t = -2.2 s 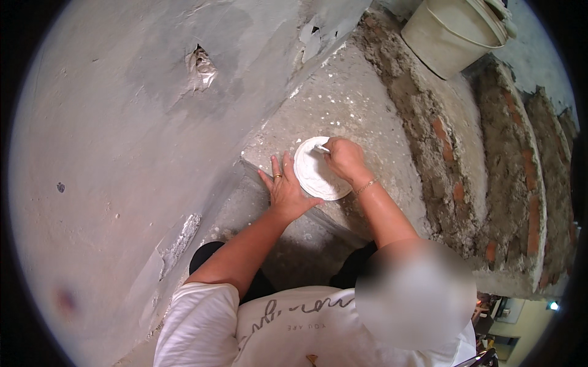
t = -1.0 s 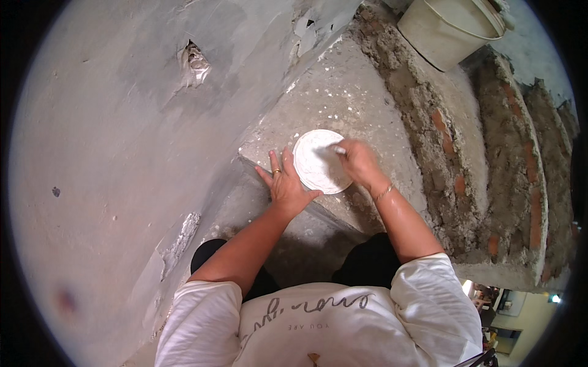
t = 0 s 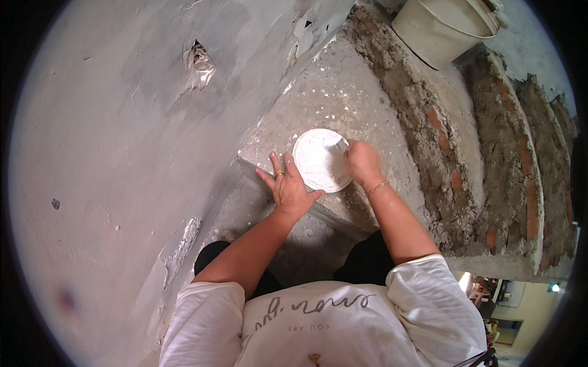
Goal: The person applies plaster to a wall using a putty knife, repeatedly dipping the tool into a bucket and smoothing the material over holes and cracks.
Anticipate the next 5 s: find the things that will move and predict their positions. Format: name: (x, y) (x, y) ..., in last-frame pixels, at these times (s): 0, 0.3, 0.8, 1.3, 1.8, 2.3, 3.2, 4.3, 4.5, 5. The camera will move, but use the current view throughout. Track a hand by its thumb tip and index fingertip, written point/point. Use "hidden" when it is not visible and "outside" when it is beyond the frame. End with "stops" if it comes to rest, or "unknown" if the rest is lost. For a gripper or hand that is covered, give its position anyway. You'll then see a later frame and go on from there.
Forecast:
metal putty knife: (343, 145) (318, 162) (319, 145) (334, 137) (309, 142) (302, 158) (317, 148) (254, 91) (234, 89) (228, 103)
left hand: (320, 194)/(288, 154) (317, 188)/(282, 153) (315, 188)/(283, 153) (320, 193)/(287, 156) (318, 188)/(284, 154) (314, 187)/(280, 153) (316, 186)/(279, 152) (277, 152)/(266, 157) (281, 153)/(268, 156) (279, 157)/(268, 160)
right hand: (343, 155)/(344, 153) (317, 172)/(317, 170) (321, 154)/(320, 151) (340, 142)/(338, 138) (313, 149)/(314, 146) (309, 160)/(305, 155) (323, 155)/(323, 152) (255, 107)/(257, 79) (235, 111)/(240, 71) (233, 131)/(230, 90)

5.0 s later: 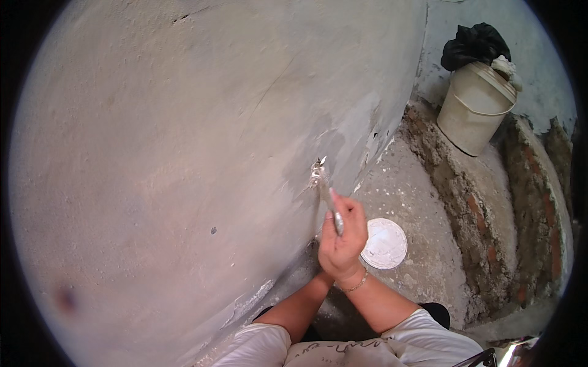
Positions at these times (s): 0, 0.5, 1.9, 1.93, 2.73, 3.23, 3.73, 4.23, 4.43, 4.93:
metal putty knife: (330, 199) (335, 192) (349, 167) (346, 167) (305, 201) (362, 184) (348, 185) (307, 226) (353, 197) (343, 194)
left hand: (345, 244)/(334, 246) (345, 242)/(337, 246) (341, 249)/(337, 258) (341, 249)/(338, 258) (345, 250)/(341, 257) (344, 249)/(339, 256) (344, 248)/(339, 253) (345, 252)/(339, 256) (335, 251)/(333, 257) (345, 250)/(340, 257)
right hand: (330, 218)/(334, 191) (338, 207)/(339, 183) (363, 166)/(362, 154) (359, 167)/(360, 155) (308, 212)/(307, 191) (354, 198)/(358, 175) (346, 200)/(345, 178) (304, 241)/(308, 213) (340, 211)/(342, 198) (341, 193)/(339, 190)

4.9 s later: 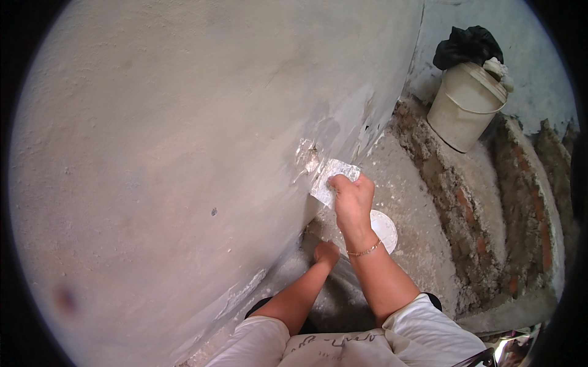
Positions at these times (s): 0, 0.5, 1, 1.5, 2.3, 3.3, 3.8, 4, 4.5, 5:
metal putty knife: (334, 183) (357, 150) (343, 187) (303, 178) (323, 193) (234, 202) (295, 247) (348, 183) (280, 230) (263, 271)
right hand: (332, 181)/(331, 179) (362, 151)/(362, 139) (355, 203)/(345, 183) (305, 197)/(305, 167) (323, 214)/(315, 190) (253, 246)/(226, 216) (312, 260)/(292, 244) (344, 208)/(335, 190) (303, 248)/(279, 231) (287, 279)/(258, 268)

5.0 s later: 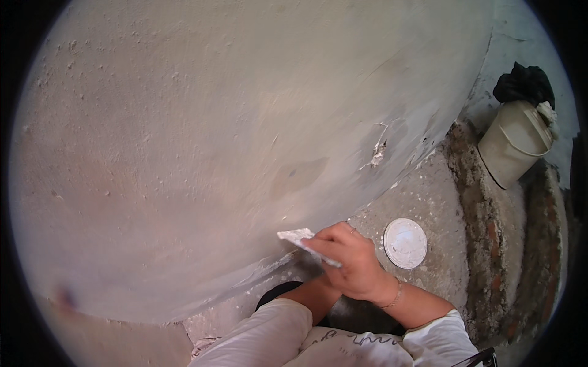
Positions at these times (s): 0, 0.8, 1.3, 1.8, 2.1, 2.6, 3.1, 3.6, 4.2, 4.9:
metal putty knife: (310, 246) (434, 167) (375, 168) (383, 160) (373, 172) (375, 160) (424, 151) (412, 183) (424, 157) (434, 141)
right hand: (329, 260)/(308, 241) (440, 178)/(443, 157) (379, 187)/(381, 164) (383, 193)/(380, 163) (383, 198)/(373, 176) (376, 182)/(381, 160) (419, 172)/(420, 147) (409, 201)/(407, 180) (422, 178)/(422, 157) (431, 157)/(432, 139)

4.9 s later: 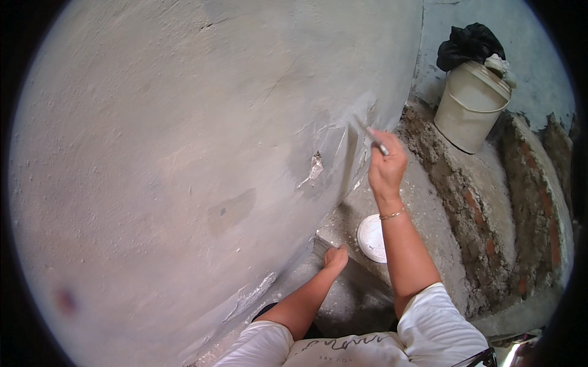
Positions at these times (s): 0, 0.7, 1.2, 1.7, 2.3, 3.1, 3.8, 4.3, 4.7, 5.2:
metal putty knife: (370, 136) (311, 183) (330, 195) (363, 147) (344, 200) (376, 143) (321, 164) (302, 191) (369, 134) (349, 186)
right hand: (372, 152)/(368, 135) (310, 203)/(312, 177) (339, 202)/(331, 192) (369, 151)/(365, 143) (347, 220)/(342, 201) (372, 146)/(373, 144) (331, 179)/(327, 162) (307, 205)/(307, 186) (369, 151)/(367, 135) (353, 199)/(349, 183)

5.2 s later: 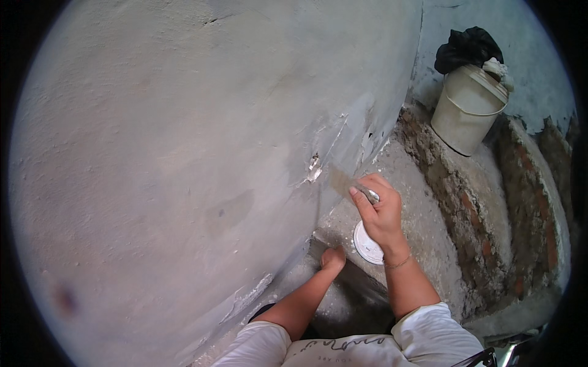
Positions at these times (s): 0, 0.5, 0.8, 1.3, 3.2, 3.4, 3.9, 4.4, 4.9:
metal putty knife: (352, 186) (319, 169) (321, 193) (376, 116) (356, 118) (346, 194) (326, 209) (379, 111) (357, 185)
right hand: (355, 199)/(351, 184) (336, 174)/(328, 170) (347, 188)/(338, 186) (381, 126)/(379, 115) (356, 128)/(355, 113) (340, 192)/(334, 179) (329, 217)/(329, 202) (374, 121)/(376, 108) (354, 194)/(350, 182)

